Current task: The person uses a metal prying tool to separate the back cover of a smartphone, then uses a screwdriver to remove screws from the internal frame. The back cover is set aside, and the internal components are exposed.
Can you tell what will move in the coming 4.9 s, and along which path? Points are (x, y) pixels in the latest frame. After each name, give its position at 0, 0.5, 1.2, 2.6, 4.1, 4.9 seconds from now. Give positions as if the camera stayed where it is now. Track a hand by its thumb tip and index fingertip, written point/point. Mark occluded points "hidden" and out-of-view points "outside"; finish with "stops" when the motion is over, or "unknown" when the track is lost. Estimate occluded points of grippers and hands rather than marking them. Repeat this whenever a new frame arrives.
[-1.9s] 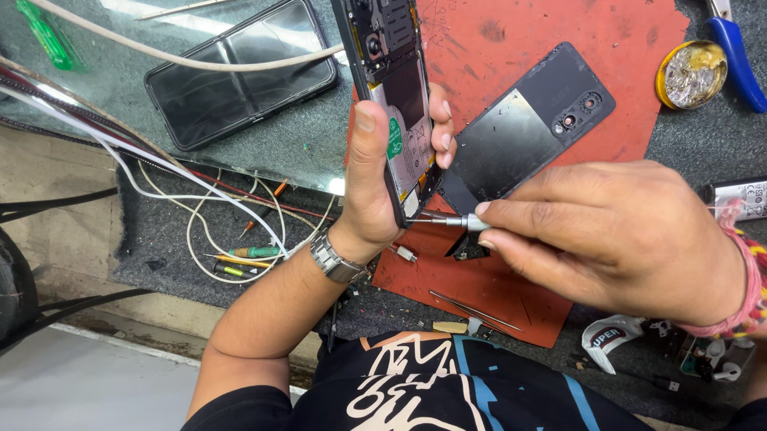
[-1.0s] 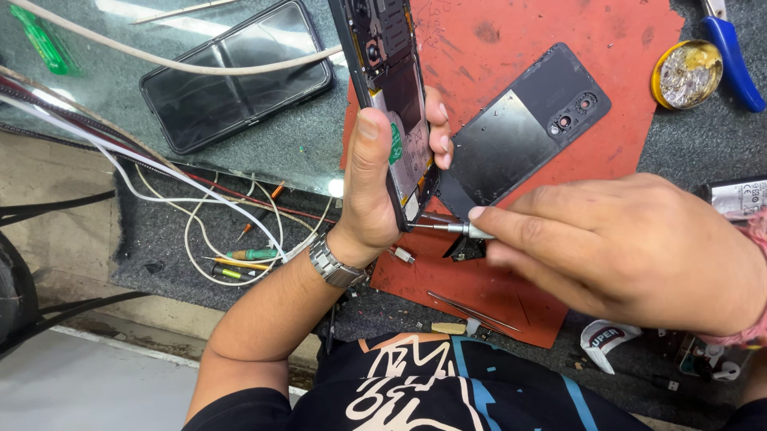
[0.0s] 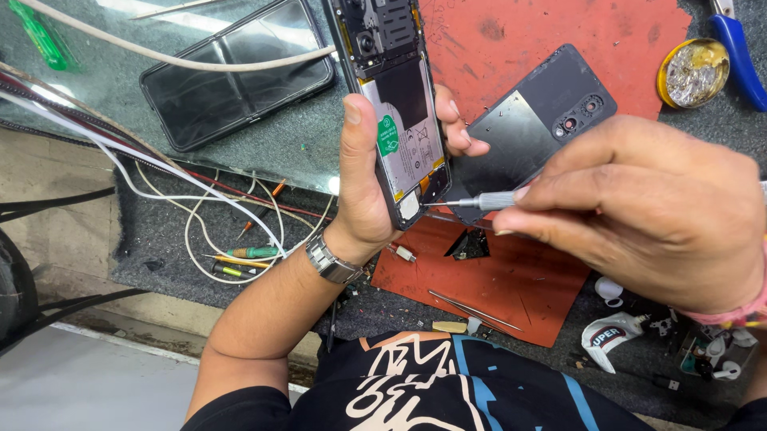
right hand: (510, 224)/(531, 196) (499, 224)/(530, 196) (513, 236)/(509, 192) (551, 237)/(513, 210) (525, 230)/(508, 204) (516, 239)/(503, 189)

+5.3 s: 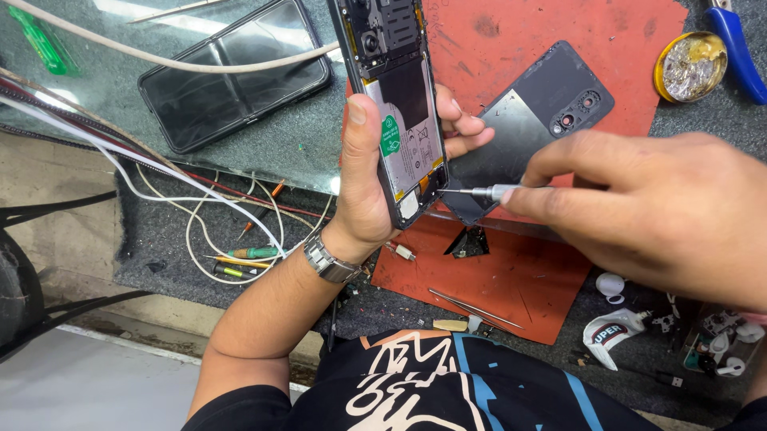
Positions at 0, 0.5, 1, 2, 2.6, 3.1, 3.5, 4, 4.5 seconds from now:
black smartphone with exposed internals: (400, 96) (397, 99) (398, 98) (400, 104) (401, 106) (404, 104) (402, 104) (373, 87) (395, 94)
silver precision screwdriver: (509, 193) (491, 220) (475, 202) (474, 223) (487, 222) (477, 258) (499, 234) (514, 141) (597, 18)
left hand: (345, 106)/(439, 114) (349, 114)/(438, 115) (361, 122)/(439, 115) (376, 134)/(432, 107) (380, 137)/(430, 110) (397, 144)/(432, 109) (375, 137)/(431, 109) (298, 89)/(418, 65) (317, 84)/(419, 75)
right hand: (548, 216)/(512, 198) (478, 205)/(487, 187) (447, 207)/(459, 190) (446, 225)/(444, 206) (462, 216)/(458, 200) (446, 250)/(454, 235) (464, 215)/(484, 203) (512, 154)/(514, 136) (586, 52)/(584, 37)

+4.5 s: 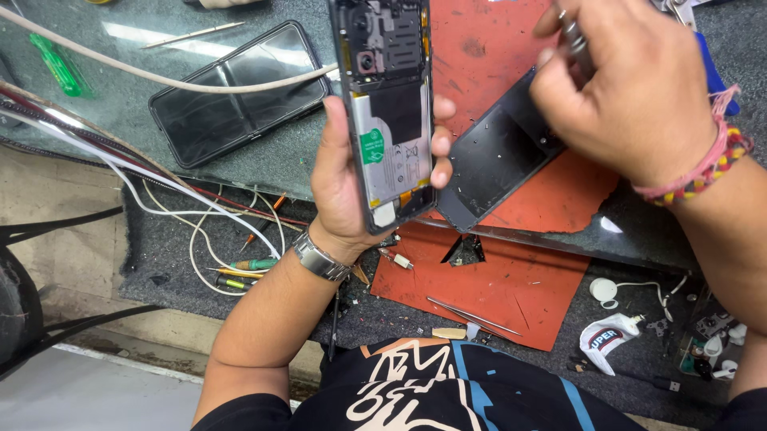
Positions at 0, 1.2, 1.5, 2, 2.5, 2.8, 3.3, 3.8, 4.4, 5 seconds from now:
black smartphone with exposed internals: (391, 110) (427, 138) (437, 142) (440, 155) (458, 128) (474, 153) (480, 197) (467, 171) (431, 212) (428, 224)
silver precision screwdriver: (575, 38) (587, 23) (589, 19) (584, 35) (561, 59) stops
left hand: (317, 101)/(413, 92) (367, 128)/(456, 106) (370, 106)/(474, 112) (390, 105)/(465, 125) (417, 139)/(460, 123) (438, 188)/(464, 154) (451, 227)/(486, 163) (489, 283)/(450, 112) (426, 283)/(470, 153) (426, 286)/(483, 161)
right hand: (569, 69)/(566, 56) (608, 42)/(604, 28) (596, 40)/(592, 25) (587, 48)/(580, 35) (512, 147)/(510, 106) (526, 172)/(540, 141) (538, 194)/(553, 166) (498, 246)/(510, 200) (532, 243)/(592, 273) (531, 260)/(621, 290)

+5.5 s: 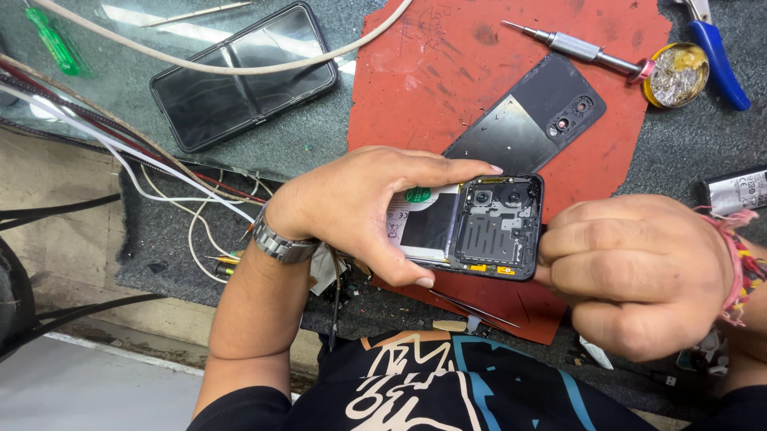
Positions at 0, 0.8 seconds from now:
right hand: (574, 315)/(590, 303) (526, 248)/(607, 251)

